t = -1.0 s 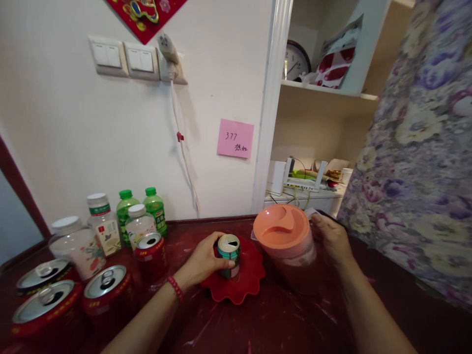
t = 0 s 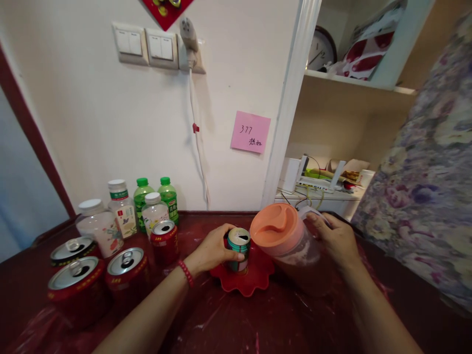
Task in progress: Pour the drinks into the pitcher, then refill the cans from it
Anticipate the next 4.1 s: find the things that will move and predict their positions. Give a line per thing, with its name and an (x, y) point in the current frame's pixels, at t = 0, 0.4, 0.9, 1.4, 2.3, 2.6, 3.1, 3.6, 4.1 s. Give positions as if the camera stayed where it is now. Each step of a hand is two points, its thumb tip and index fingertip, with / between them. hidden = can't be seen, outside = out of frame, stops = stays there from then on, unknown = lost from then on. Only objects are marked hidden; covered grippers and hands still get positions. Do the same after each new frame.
right hand: (307, 214)/(317, 232) (304, 215)/(313, 232) (302, 215)/(315, 233) stops

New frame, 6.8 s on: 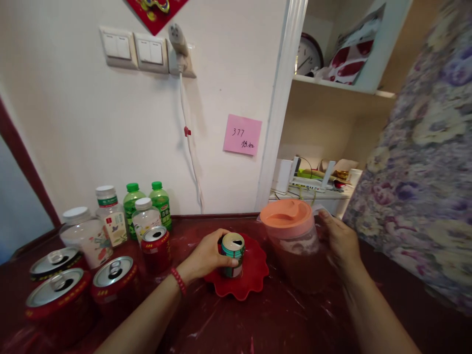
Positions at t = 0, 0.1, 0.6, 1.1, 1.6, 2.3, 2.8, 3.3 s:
clear pitcher with orange lid: (294, 246) (294, 243) (296, 238) (306, 239) (310, 237) stops
teal can: (232, 255) (232, 255) (233, 256) (232, 256) (233, 255) (230, 250) (234, 246) (240, 239)
left hand: (237, 263)/(234, 239) (237, 263)/(234, 239) (236, 262)/(234, 241) (237, 264)/(234, 241) (239, 263)/(235, 240) (235, 256)/(232, 234) (244, 249)/(235, 229) (249, 240)/(238, 222)
right hand: (319, 211)/(320, 225) (321, 211)/(321, 223) (327, 215)/(326, 234) (346, 219)/(326, 233) (378, 222)/(352, 224) (405, 219)/(384, 223) outside/(425, 206) unknown

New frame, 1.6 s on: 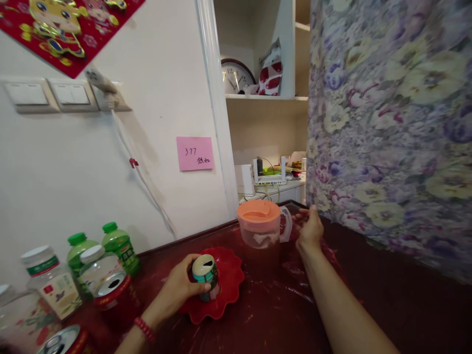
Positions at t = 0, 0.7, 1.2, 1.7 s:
teal can: (206, 277) (202, 274) (204, 268) (208, 259)
left hand: (212, 284)/(207, 261) (207, 278)/(204, 255) (212, 268)/(203, 249) (215, 257)/(206, 242)
right hand: (315, 204)/(301, 211) (327, 197)/(317, 204) (342, 184)/(319, 188) (413, 151)/(329, 170)

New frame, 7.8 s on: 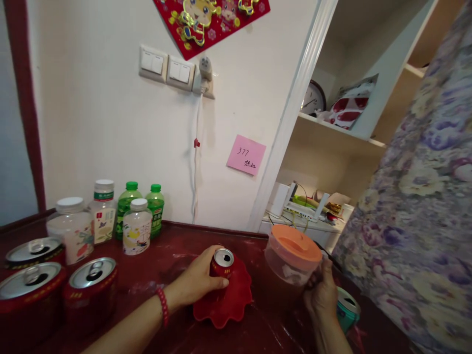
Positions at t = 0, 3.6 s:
clear pitcher with orange lid: (288, 270) (279, 278)
left hand: (224, 284)/(227, 251) (231, 299)/(230, 258)
right hand: (328, 259)/(315, 267) (299, 244)/(303, 256)

